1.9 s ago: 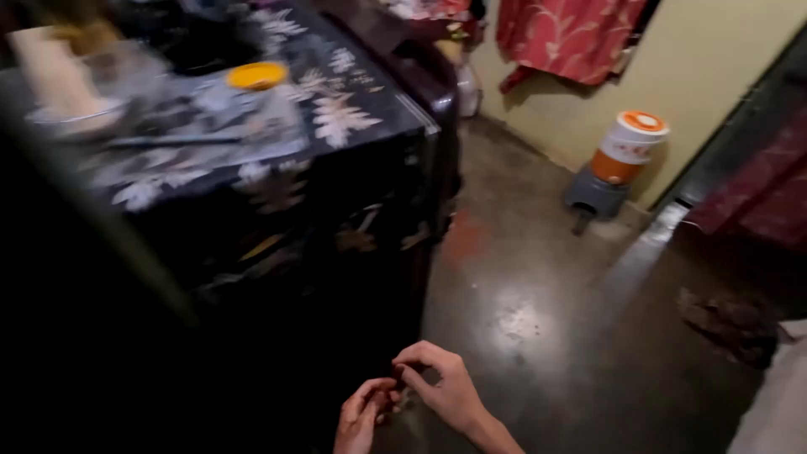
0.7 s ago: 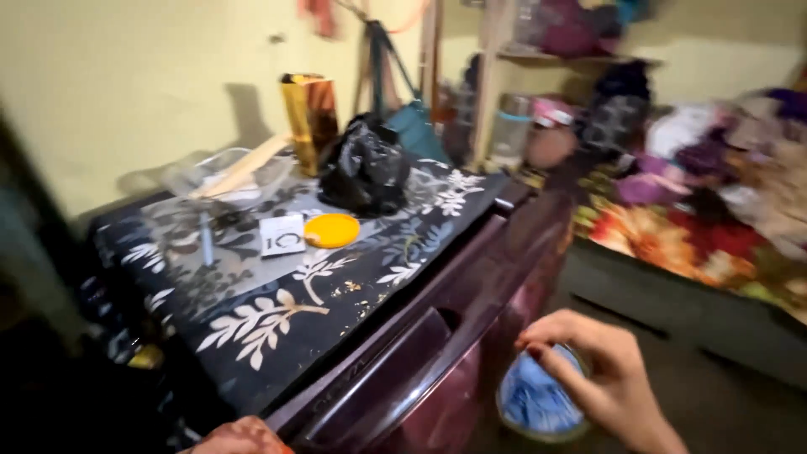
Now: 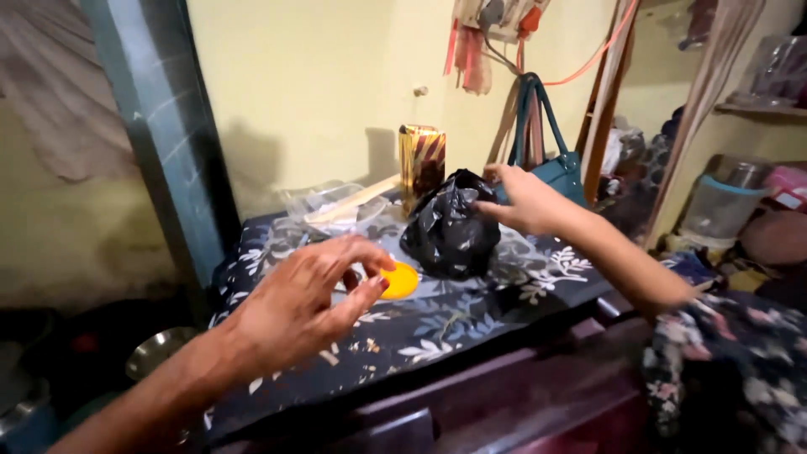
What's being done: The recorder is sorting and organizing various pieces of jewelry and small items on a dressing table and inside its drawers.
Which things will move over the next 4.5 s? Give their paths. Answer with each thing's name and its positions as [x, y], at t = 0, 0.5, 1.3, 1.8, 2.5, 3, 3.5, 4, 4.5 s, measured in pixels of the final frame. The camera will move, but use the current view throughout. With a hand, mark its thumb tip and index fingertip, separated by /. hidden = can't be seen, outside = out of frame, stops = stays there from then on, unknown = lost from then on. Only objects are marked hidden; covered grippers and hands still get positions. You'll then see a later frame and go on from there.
black plastic bag: [451, 230] [461, 228] [478, 238] [489, 261] [499, 258] [503, 263] [483, 276] [481, 272] [490, 273]
crumpled clear plastic wrapper: hidden hidden hidden [529, 232] [587, 133] [507, 191] stops
left hand: [376, 284]/[382, 270] [461, 227]/[452, 186] [482, 321]/[491, 306] [471, 348]/[461, 340] [434, 325]/[447, 314] [448, 336]/[476, 307] [466, 311]/[467, 296] [467, 252]/[453, 246] [488, 260]/[468, 254]
right hand: [479, 206]/[489, 170] [504, 218]/[478, 210] [515, 254]/[489, 227] [510, 258]/[501, 255] [569, 152]/[555, 145] [505, 209]/[480, 172] [489, 272]/[465, 246] [504, 274]/[485, 249] [502, 259]/[483, 253]

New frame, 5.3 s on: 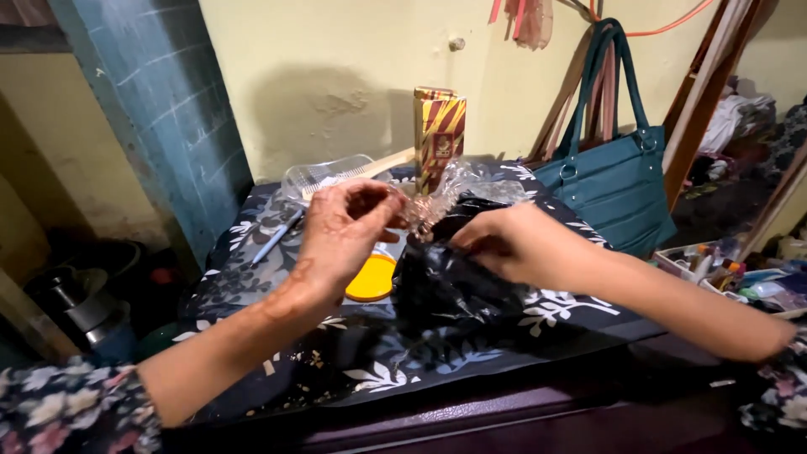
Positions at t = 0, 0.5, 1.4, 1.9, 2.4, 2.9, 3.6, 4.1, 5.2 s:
black plastic bag: [460, 275] [445, 284] [505, 249] [741, 256] outside outside outside outside [745, 361]
gold hair ornament with dangling beads: [422, 214] [397, 229] [521, 240] [730, 250] hidden hidden hidden hidden hidden
left hand: [399, 203]/[404, 203] [382, 211]/[388, 213] [495, 211]/[491, 216] [673, 189]/[673, 177] outside outside outside outside [724, 384]/[719, 370]
right hand: [480, 263]/[457, 244] [465, 244]/[475, 197] [540, 144]/[526, 163] outside unknown

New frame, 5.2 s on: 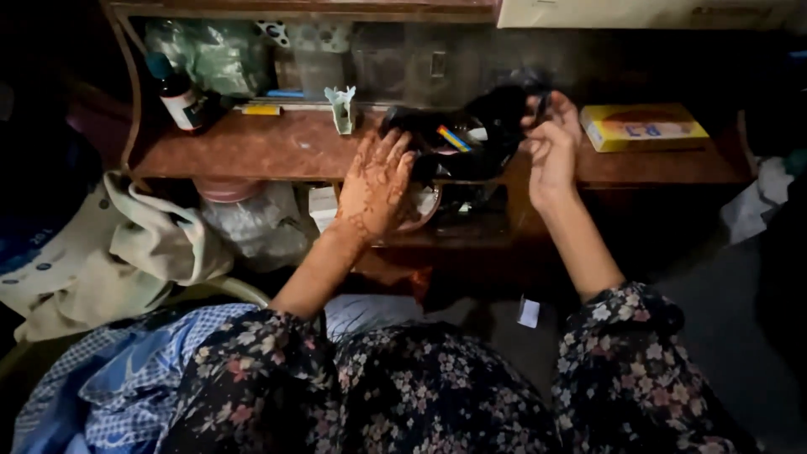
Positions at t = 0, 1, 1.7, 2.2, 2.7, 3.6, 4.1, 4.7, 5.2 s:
black plastic bag: [464, 139] [466, 126] [472, 125] [470, 124] [474, 124] [465, 103] stops
gold hair ornament with dangling beads: hidden hidden hidden hidden hidden hidden [534, 209] [515, 250] [502, 252]
wooden drawer: [422, 267] [422, 267] [422, 267] [422, 267] [422, 267] [438, 269] [444, 280] [445, 273] [444, 284]
left hand: [401, 186]/[406, 155] [429, 338]/[427, 306] [433, 300]/[423, 290] [430, 303]/[422, 289] [433, 300]/[423, 285] [436, 283]/[429, 284] [448, 283]/[442, 277] [442, 306]/[438, 307] [444, 349]/[438, 337]
right hand: [536, 132]/[547, 97] [440, 153]/[432, 128] [429, 146]/[420, 119] [416, 137]/[412, 123] [455, 102]/[451, 99] [500, 68]/[492, 67] [538, 183]/[527, 170] [512, 240]/[507, 233] [499, 241]/[493, 234]

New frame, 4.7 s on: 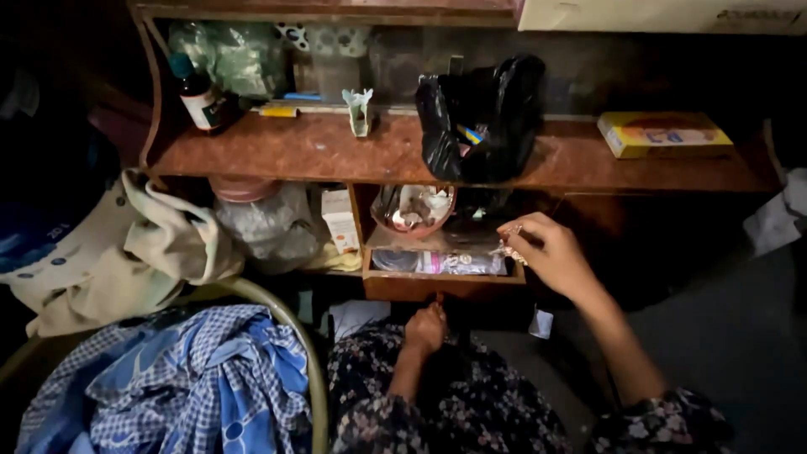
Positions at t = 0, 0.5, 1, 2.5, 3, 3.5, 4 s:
gold hair ornament with dangling beads: [512, 248] [501, 253] [488, 253] hidden hidden [441, 237] hidden
round clear plastic container with lid: [395, 261] [395, 261] [395, 261] [349, 285] [330, 291] [334, 288] [331, 272]
left hand: [441, 309]/[438, 310] [442, 352]/[436, 340] [444, 372]/[440, 359] [370, 342]/[361, 341] [390, 322]/[346, 286] [400, 304]/[379, 247] [380, 271]/[364, 233]
right hand: [509, 238]/[504, 231] [497, 241]/[492, 234] [492, 241]/[482, 243] [374, 311]/[382, 275] [385, 294]/[391, 272] [420, 273]/[400, 231] [410, 268]/[398, 246]

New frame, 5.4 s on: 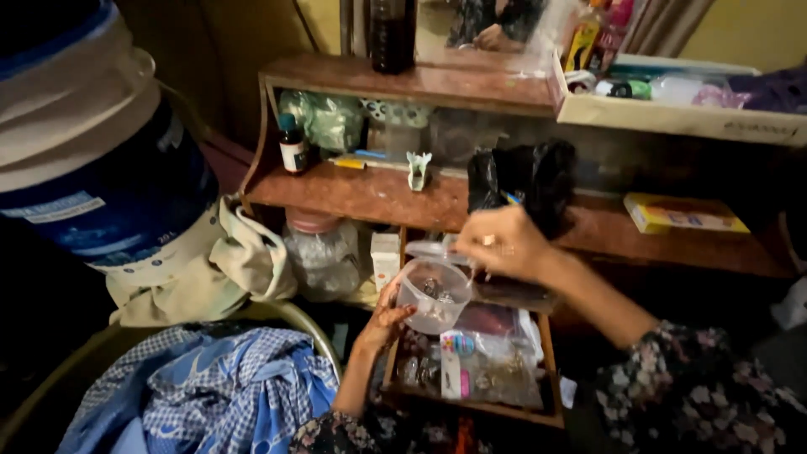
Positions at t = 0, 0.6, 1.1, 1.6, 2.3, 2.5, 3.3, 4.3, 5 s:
gold hair ornament with dangling beads: [488, 240] [457, 89] [430, 152] [435, 172] [437, 177] [436, 180] hidden [444, 184] [444, 184]
round clear plastic container with lid: [432, 295] [421, 184] [436, 188] [431, 183] [432, 179] [433, 181] [444, 176] stops
left hand: [410, 304]/[412, 260] [422, 194]/[399, 166] [424, 183]/[414, 165] [433, 190]/[403, 168] [440, 184]/[407, 166] [440, 192]/[407, 165] [469, 188]/[468, 164] [478, 221]/[467, 189] [483, 181]/[481, 188]
right hand: [456, 246]/[461, 244] [435, 97]/[441, 94] [434, 157]/[429, 152] [431, 181]/[417, 183] [439, 178]/[427, 176] [438, 178]/[428, 173] [543, 146]/[536, 142] [507, 183]/[503, 182] [527, 200]/[524, 188]

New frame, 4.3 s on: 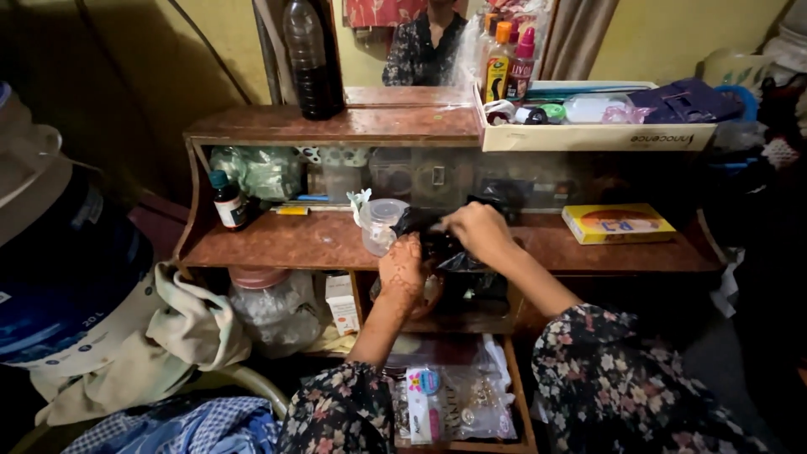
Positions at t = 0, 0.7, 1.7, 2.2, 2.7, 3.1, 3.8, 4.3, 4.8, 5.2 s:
black plastic bag: [454, 233] [465, 213] [460, 228] [455, 239] [454, 235] [461, 226] stops
small metal hair clip: hidden hidden hidden hidden [465, 220] [441, 255] [414, 341] [419, 324] [441, 332] [440, 341]
left hand: [432, 263]/[416, 232] [428, 226]/[429, 232] unknown
right hand: [452, 225]/[449, 224] [473, 240]/[468, 229] [449, 248]/[441, 235] [443, 244]/[443, 239] [466, 216]/[457, 219] [452, 249]/[444, 250] [428, 338]/[421, 342] [433, 323]/[424, 325] [441, 336]/[436, 337] [446, 346]/[442, 337]

